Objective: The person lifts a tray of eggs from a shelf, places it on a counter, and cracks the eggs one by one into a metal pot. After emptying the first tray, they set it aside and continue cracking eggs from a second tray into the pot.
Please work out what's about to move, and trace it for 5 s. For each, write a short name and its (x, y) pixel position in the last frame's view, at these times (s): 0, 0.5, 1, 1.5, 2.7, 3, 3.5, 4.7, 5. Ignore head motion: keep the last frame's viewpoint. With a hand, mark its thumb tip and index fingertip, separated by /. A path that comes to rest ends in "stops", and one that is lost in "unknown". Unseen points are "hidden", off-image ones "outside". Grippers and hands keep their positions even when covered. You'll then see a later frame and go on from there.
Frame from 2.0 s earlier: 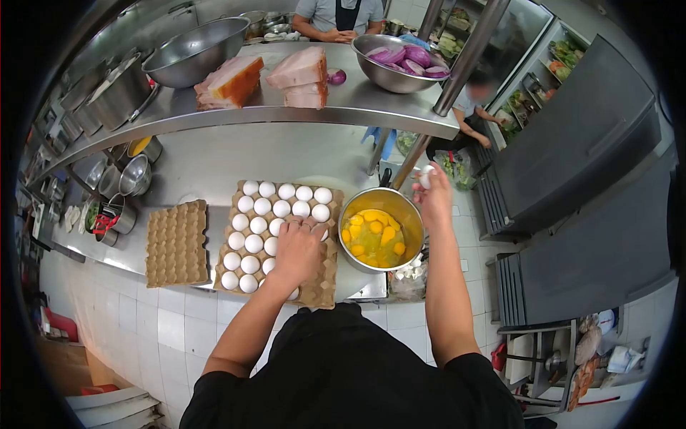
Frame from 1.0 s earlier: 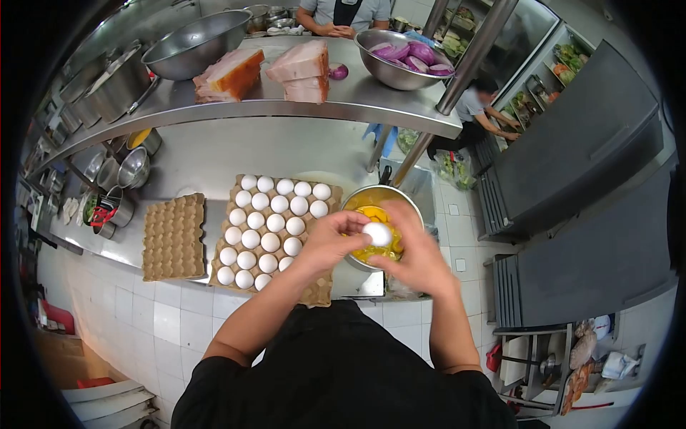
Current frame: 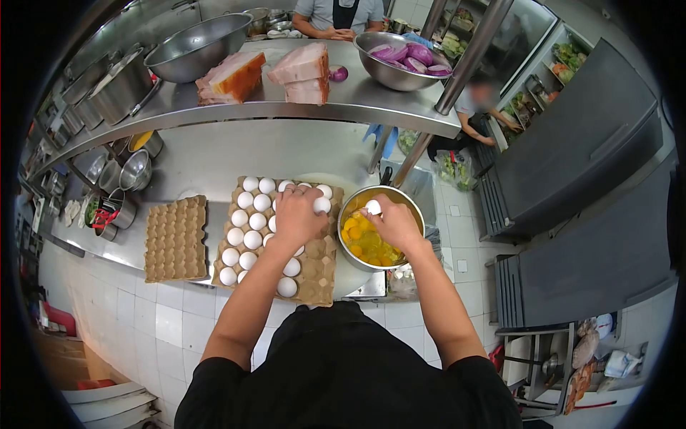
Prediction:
white egg: (322, 205) (374, 213) (417, 171) (384, 205) hidden hidden hidden hidden hidden
white egg: (324, 191) (324, 191) (331, 190) (337, 188) (432, 175) (402, 205) (438, 201) hidden hidden
white egg: (227, 276) (227, 276) (227, 276) (227, 276) (227, 276) (227, 274) (257, 250) (410, 196) (377, 207)
white egg: (230, 256) (230, 256) (230, 256) (230, 256) (230, 256) (230, 256) hidden (228, 256) (229, 242)
left hand: (319, 211)/(318, 197) (370, 217)/(368, 204) (320, 207)/(328, 188) (335, 197)/(335, 178) (227, 276)/(213, 257) (232, 280)/(221, 271) (255, 253)/(251, 246) (230, 258)/(221, 248) (230, 246)/(221, 236)
right hand: (366, 211)/(377, 201) (413, 226)/(423, 195) (422, 169)/(422, 162) (373, 208)/(381, 200) (433, 169)/(429, 162) (388, 207)/(392, 197) (419, 198)/(437, 183) (403, 192)/(400, 183) (365, 208)/(371, 202)

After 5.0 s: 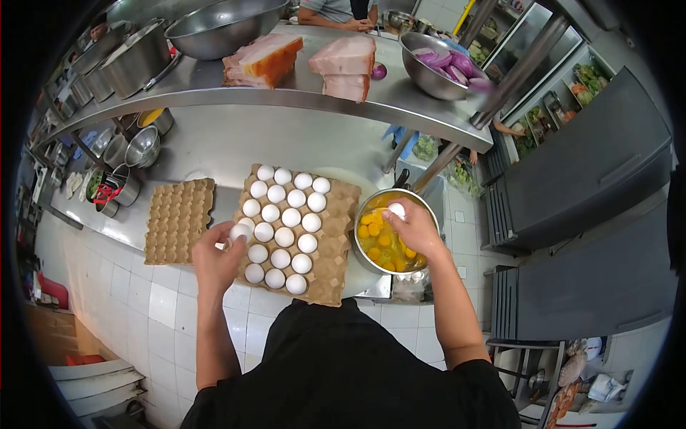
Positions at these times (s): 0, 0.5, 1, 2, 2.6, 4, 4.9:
white egg: (397, 211) (496, 217) hidden hidden hidden hidden hidden
white egg: (240, 234) (303, 239) (334, 243) (451, 194) (407, 207) hidden hidden
white egg: (247, 223) (247, 223) (247, 223) (247, 223) (271, 213) (418, 209) hidden
white egg: (251, 208) (251, 208) (251, 208) (251, 208) hidden (247, 199) (392, 245)
left hand: (242, 239)/(233, 227) (303, 244)/(296, 228) (333, 251)/(327, 234) (250, 238)/(243, 220) (270, 219)/(264, 205) (254, 199)/(247, 189) (388, 233)/(384, 217)
right hand: (385, 212)/(391, 206) (476, 207)/(491, 199) (433, 277)/(439, 268) (452, 186)/(450, 179) (400, 209)/(415, 192) (405, 210)/(408, 201) (391, 240)/(395, 210)

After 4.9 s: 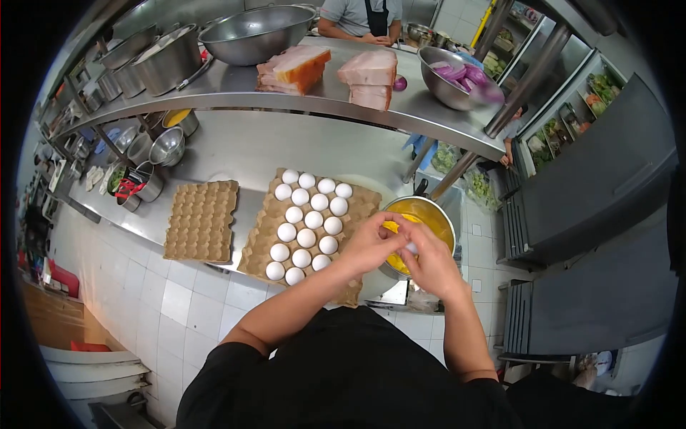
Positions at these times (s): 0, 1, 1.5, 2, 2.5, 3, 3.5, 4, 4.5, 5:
white egg: (409, 247) (412, 220) hidden hidden hidden hidden hidden hidden hidden hidden
white egg: (283, 192) (298, 183) (406, 234) (448, 195) (420, 219) (464, 202) hidden hidden hidden hidden
white egg: (290, 176) (290, 176) (290, 176) (289, 172) (287, 170) (363, 195) (435, 222) (470, 201) (422, 215) hidden
white egg: (307, 180) (307, 180) (307, 180) (307, 180) (307, 180) (307, 180) (307, 180) (310, 180) (342, 181) (423, 237)
left hand: (407, 235)/(403, 221) (305, 187)/(299, 174) (405, 234)/(404, 216) (302, 181)/(302, 158) (287, 178)/(283, 162) (359, 202)/(351, 187) (414, 222)/(406, 205) (309, 185)/(303, 172) (343, 186)/(334, 174) (418, 235)/(417, 227)
right hand: (409, 242)/(413, 214) (406, 220)/(415, 214) (448, 247)/(461, 222) (459, 182)/(458, 174) (410, 221)/(415, 211) (453, 200)/(466, 187) (430, 224)/(436, 201) (471, 193)/(465, 186) (410, 216)/(420, 204) (424, 244)/(433, 212)

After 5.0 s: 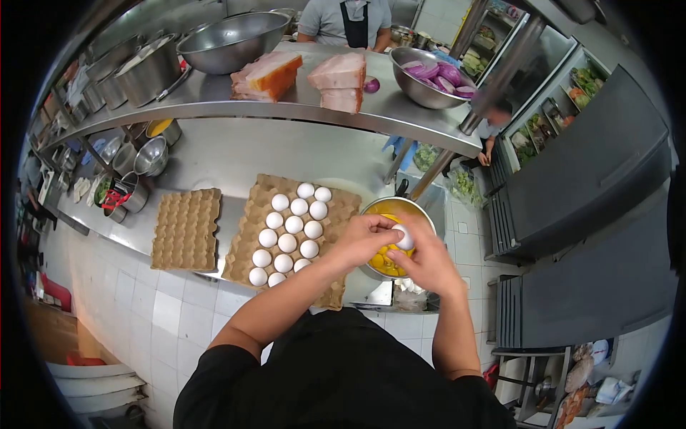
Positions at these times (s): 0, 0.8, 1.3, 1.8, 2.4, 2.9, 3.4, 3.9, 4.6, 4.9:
white egg: (402, 237) (414, 214) (464, 215) hidden hidden hidden hidden hidden hidden hidden
white egg: (280, 202) (281, 194) (356, 221) (446, 197) (427, 211) (393, 218) (454, 200) hidden hidden hidden
white egg: (274, 220) (274, 220) (274, 220) (274, 220) (273, 216) (316, 212) (342, 223) (384, 258) (430, 213) (397, 222)
left hand: (396, 235)/(396, 227) (284, 198)/(280, 188) (355, 223)/(351, 203) (356, 225)/(346, 198) (274, 220)/(269, 213) (320, 217)/(314, 200) (342, 227)/(337, 212) (377, 248)/(373, 227) (271, 240)/(264, 230) (269, 231)/(261, 219)
right hand: (402, 244)/(410, 212) (403, 213)/(407, 205) (439, 216)/(462, 197) (437, 198)/(441, 183) (419, 207)/(419, 198) (382, 218)/(393, 212) (440, 195)/(451, 185) (379, 266)/(380, 231) (418, 214)/(420, 202) (385, 223)/(395, 216)

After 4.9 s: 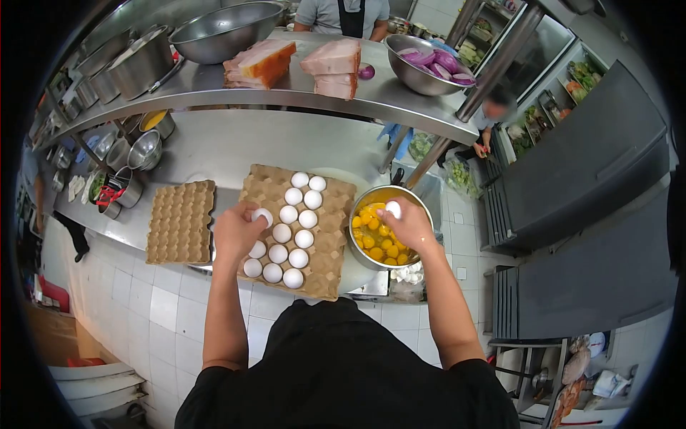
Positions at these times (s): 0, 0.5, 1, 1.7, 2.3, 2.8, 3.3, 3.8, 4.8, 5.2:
white egg: (392, 210) (457, 216) hidden hidden hidden hidden hidden hidden hidden hidden
white egg: (262, 218) (328, 231) (439, 180) (407, 204) (406, 205) hidden hidden hidden hidden hidden
white egg: (257, 249) (257, 249) (257, 249) (250, 239) (325, 241) (348, 252) (449, 175) (420, 199) hidden hidden
white egg: (253, 267) (253, 267) (253, 267) (253, 267) (253, 267) (253, 267) (253, 267) (248, 256) (392, 219) (434, 178)
left hand: (263, 220)/(255, 209) (320, 229)/(323, 219) (323, 233)/(311, 213) (255, 247)/(246, 236) (321, 246)/(319, 233) (345, 256)/(345, 236) (268, 260)/(256, 227) (252, 260)/(246, 250) (378, 222)/(371, 197) (302, 187)/(299, 169)
right hand: (381, 212)/(391, 205) (443, 213)/(462, 199) (433, 180)/(436, 168) (395, 205)/(398, 197) (396, 208)/(409, 185) (412, 238)/(424, 204) (445, 168)/(447, 162) (409, 200)/(410, 192) (392, 224)/(393, 195) (438, 173)/(437, 164)

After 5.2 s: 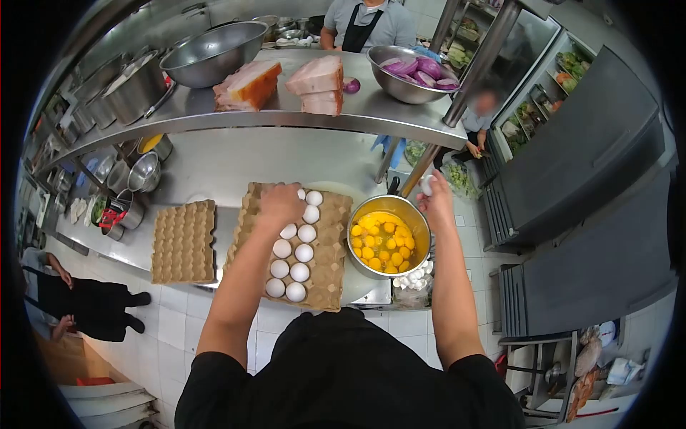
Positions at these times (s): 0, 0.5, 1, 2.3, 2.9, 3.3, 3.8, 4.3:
white egg: (428, 184) (390, 215) (441, 191) hidden hidden hidden hidden hidden
white egg: (300, 194) (307, 182) (355, 201) (403, 211) hidden hidden hidden hidden
white egg: (314, 197) (314, 197) hidden (315, 193) (381, 225) (446, 183) (431, 201) (390, 220)
white egg: (311, 213) (311, 213) (311, 213) (311, 213) (311, 213) (312, 214) (313, 215) (338, 212)
left hand: (299, 203)/(295, 185) (308, 187)/(302, 175) (349, 199)/(352, 193) (319, 198)/(307, 193) (373, 222)/(372, 221) (338, 216)/(337, 211) (305, 214)/(309, 212) (333, 217)/(334, 205)
right hand: (432, 179)/(431, 170) (377, 217)/(387, 209) (424, 191)/(442, 175) (392, 210)/(393, 204) (432, 223)/(443, 197) (447, 174)/(446, 166) (429, 197)/(428, 185) (384, 222)/(387, 209)

